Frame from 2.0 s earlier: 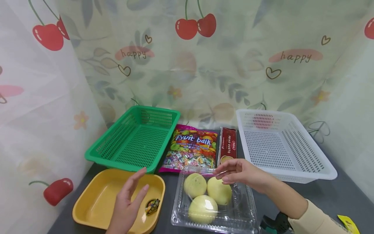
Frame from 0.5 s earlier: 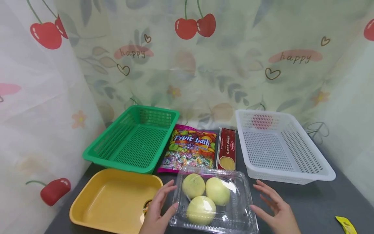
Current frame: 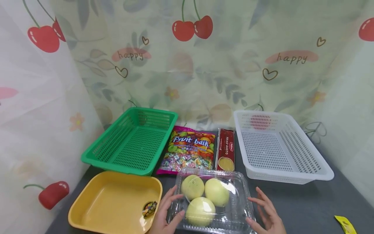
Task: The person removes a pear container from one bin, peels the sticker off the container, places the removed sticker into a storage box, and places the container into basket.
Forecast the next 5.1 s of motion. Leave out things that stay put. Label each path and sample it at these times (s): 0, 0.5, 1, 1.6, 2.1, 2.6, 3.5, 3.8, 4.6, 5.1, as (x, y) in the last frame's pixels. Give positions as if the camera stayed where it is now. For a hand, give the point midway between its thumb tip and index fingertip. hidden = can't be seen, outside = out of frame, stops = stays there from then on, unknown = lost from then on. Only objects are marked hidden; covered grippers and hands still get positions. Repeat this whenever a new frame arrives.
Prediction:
clear plastic container of three pears: (212, 201) (212, 200) (212, 200) (212, 201) (211, 198) (206, 193) (195, 177) (188, 171) (172, 157) (161, 152)
left hand: (185, 198) (190, 203) (191, 211) (190, 214) (188, 211) (182, 204) (168, 191) (162, 183) (145, 166) (134, 157)
right hand: (244, 201) (237, 210) (238, 217) (240, 218) (240, 213) (238, 203) (227, 185) (221, 178) (199, 161) (187, 153)

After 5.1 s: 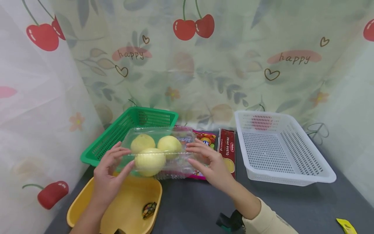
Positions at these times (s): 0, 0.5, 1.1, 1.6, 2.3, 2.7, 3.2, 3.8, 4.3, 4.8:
clear plastic container of three pears: (160, 153) (144, 149) (135, 141) (130, 140) (125, 142) (125, 144) (127, 146) (128, 147) (129, 147) (134, 145)
left hand: (134, 157) (121, 147) (112, 138) (106, 135) (103, 129) (106, 130) (111, 131) (113, 134) (113, 137) (116, 142)
right hand: (187, 154) (172, 147) (161, 141) (153, 138) (147, 139) (146, 139) (147, 140) (146, 141) (146, 144) (146, 151)

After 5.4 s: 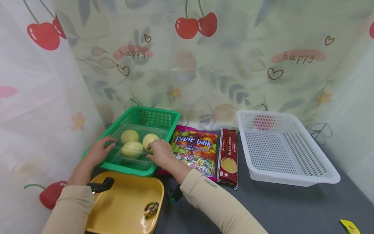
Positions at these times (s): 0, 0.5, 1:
right hand: (149, 151) (157, 150) (187, 145)

